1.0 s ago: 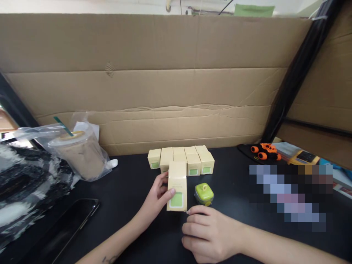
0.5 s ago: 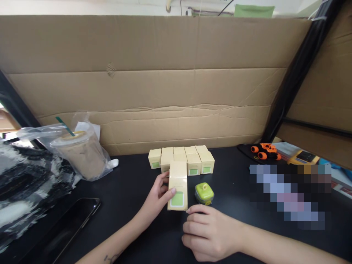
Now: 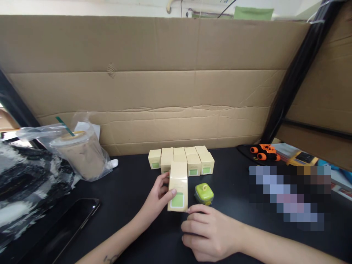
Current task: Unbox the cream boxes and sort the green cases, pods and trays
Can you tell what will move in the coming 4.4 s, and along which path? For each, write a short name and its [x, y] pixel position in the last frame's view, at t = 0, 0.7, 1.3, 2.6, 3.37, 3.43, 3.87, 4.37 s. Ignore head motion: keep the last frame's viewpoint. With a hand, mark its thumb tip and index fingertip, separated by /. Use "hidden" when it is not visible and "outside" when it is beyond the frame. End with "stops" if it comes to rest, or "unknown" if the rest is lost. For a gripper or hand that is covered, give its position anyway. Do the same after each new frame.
cream box with green label: [178, 188] [175, 185] [180, 193] [179, 186] [176, 185] [176, 185] [182, 199] [124, 171]
left hand: [177, 188]/[172, 175] [175, 184]/[171, 178] [180, 190]/[178, 191] [182, 195]/[184, 185] [185, 200]/[182, 184] [184, 197]/[183, 183] [186, 200]/[186, 184] [124, 165]/[115, 160]
right hand: [190, 246]/[185, 241] [192, 212]/[184, 205] [194, 217]/[189, 212] [204, 207]/[201, 195] [195, 213]/[190, 217] [195, 213]/[190, 215] [200, 194]/[202, 184] [214, 173]/[212, 174]

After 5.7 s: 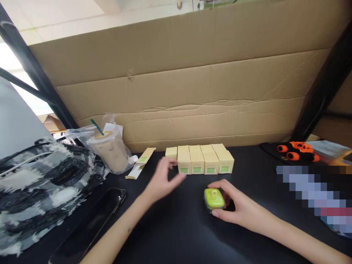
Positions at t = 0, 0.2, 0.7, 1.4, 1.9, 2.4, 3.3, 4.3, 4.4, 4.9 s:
green case lid: [214, 197] [213, 197] [212, 195] [220, 190] [212, 201] [212, 199] [210, 196] [214, 198] [215, 188] [221, 185]
clear tray with yellow sticker: [212, 208] [214, 208] [213, 207] [167, 185] stops
pale pink pod: hidden hidden hidden hidden [206, 207] [205, 204] [205, 203] [205, 204] [201, 198] [203, 187]
yellow loop strap: [214, 194] [214, 193] [215, 189] [222, 180] [218, 192] [218, 195] hidden [221, 193] [225, 187] [230, 184]
left hand: [181, 175]/[175, 163] [220, 227]/[210, 188] [218, 217]/[210, 195] [170, 197]/[168, 172] [204, 186]/[220, 207] [218, 209]/[207, 196] [219, 206]/[208, 180] [211, 209]/[202, 195] [208, 204]/[199, 192] [208, 196]/[205, 187]
right hand: [216, 210]/[209, 190] [215, 198]/[210, 188] [216, 189]/[211, 189] [222, 183]/[218, 183] [219, 191]/[214, 193] [217, 214]/[208, 191] [216, 213]/[205, 193] [215, 215]/[212, 190] [215, 201]/[217, 182] [218, 195]/[221, 177]

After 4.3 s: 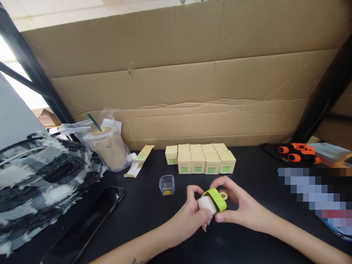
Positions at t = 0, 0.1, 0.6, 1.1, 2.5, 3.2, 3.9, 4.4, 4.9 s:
green case lid: [216, 199] [218, 190] [223, 186] [220, 192] [225, 215] [242, 161] stops
pale pink pod: [206, 206] [202, 199] [203, 188] [207, 188] stops
yellow loop strap: [223, 195] [228, 189] [233, 185] [228, 187] [215, 208] [214, 203] [236, 191] [245, 185] hidden
left hand: [213, 211]/[202, 196] [209, 205]/[199, 193] [208, 197]/[205, 188] [209, 193]/[209, 195] [218, 210]/[209, 208] [217, 201]/[206, 203] [214, 203]/[211, 194] [214, 209]/[216, 200] [213, 215]/[208, 217]
right hand: [216, 217]/[214, 191] [216, 203]/[218, 183] [220, 196]/[223, 178] [218, 204]/[221, 183] [231, 219]/[214, 205] [241, 162]/[241, 156] [232, 188]/[222, 185] [243, 186]/[239, 185] [194, 166]/[191, 158]

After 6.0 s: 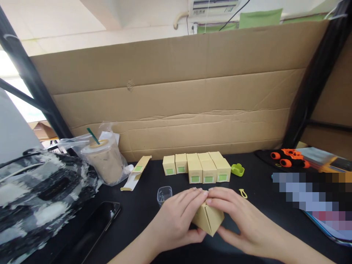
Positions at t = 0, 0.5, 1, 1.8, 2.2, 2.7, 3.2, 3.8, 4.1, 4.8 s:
cream box with green label: [208, 217] [200, 203] [202, 201] [204, 203] [202, 204] [182, 177] [193, 183] [199, 189] [197, 191] [202, 200]
green case lid: hidden hidden hidden [205, 201] [212, 206] [228, 212] [220, 224] stops
clear tray with yellow sticker: hidden hidden hidden hidden hidden [222, 221] [221, 237] stops
yellow loop strap: hidden hidden hidden [204, 204] [221, 209] [235, 201] hidden hidden hidden hidden
left hand: [200, 221]/[209, 196] [199, 215]/[203, 187] [193, 210]/[201, 185] [199, 213]/[201, 212] [202, 218]/[207, 208] [181, 184]/[170, 168] [188, 180]/[183, 181] [193, 185]/[199, 187] [187, 179]/[207, 185] [204, 202]/[200, 190]
right hand: [221, 218]/[207, 204] [220, 212]/[209, 200] [222, 217]/[219, 209] [221, 202]/[212, 198] [223, 209]/[221, 211] [232, 200]/[236, 205] [224, 209]/[214, 201] [231, 217]/[212, 212] [233, 226]/[215, 215] [235, 238]/[217, 235]

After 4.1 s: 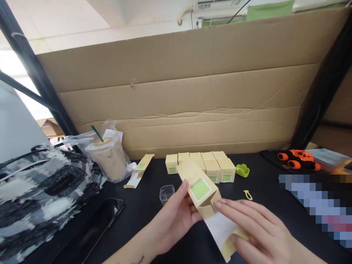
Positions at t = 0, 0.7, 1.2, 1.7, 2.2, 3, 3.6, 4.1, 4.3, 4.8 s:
cream box with green label: [201, 192] [205, 202] [139, 152] [154, 166] [155, 169] stops
green case lid: [223, 225] [223, 225] [223, 225] [223, 225] [223, 223] [234, 204] [235, 199] [221, 212] [211, 215] [212, 212]
clear tray with yellow sticker: [224, 239] [224, 239] [224, 239] [224, 239] [223, 238] [164, 196] [154, 197] stops
white pod: hidden hidden hidden hidden hidden [228, 213] [228, 207] [215, 221] [205, 219] [208, 221]
yellow loop strap: hidden hidden [224, 221] [224, 221] [223, 217] [243, 193] [244, 189] [231, 200] [221, 208] hidden
left hand: [189, 179]/[210, 185] [207, 202]/[203, 190] [139, 154]/[132, 147] [151, 165]/[148, 159] [224, 251]/[217, 203] [165, 209]/[173, 185] [149, 212]/[156, 186] [207, 198]/[230, 229] [202, 195]/[226, 228] [216, 217]/[205, 210]
right hand: [237, 228]/[219, 216] [239, 241]/[220, 237] [243, 224]/[230, 229] [245, 224]/[231, 226] [227, 225]/[223, 220] [237, 193]/[236, 196] [237, 189]/[237, 195] [229, 199]/[226, 205] [223, 210]/[219, 213] [222, 227]/[208, 205]

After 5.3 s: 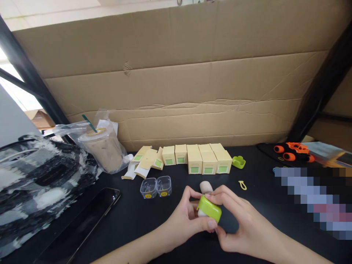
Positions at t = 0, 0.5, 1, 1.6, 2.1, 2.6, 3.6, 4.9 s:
green case lid: [210, 208] [210, 211] [220, 190] [234, 177] [229, 186] [208, 208] [204, 217] [250, 164]
white pod: [203, 214] [203, 217] [193, 199] [193, 189] stops
yellow loop strap: hidden hidden hidden hidden hidden [217, 204] [214, 217] [218, 243]
left hand: [217, 224]/[199, 203] [216, 225]/[200, 206] [204, 211]/[194, 192] [196, 198]/[196, 184] [198, 197]/[194, 180] [213, 205]/[213, 206] [216, 222]/[211, 218] [224, 243]/[210, 232]
right hand: [221, 224]/[206, 206] [223, 227]/[209, 211] [218, 202]/[215, 178] [231, 190]/[232, 164] [225, 199]/[225, 172] [214, 220]/[203, 195] [210, 219]/[218, 221] [245, 163]/[247, 161]

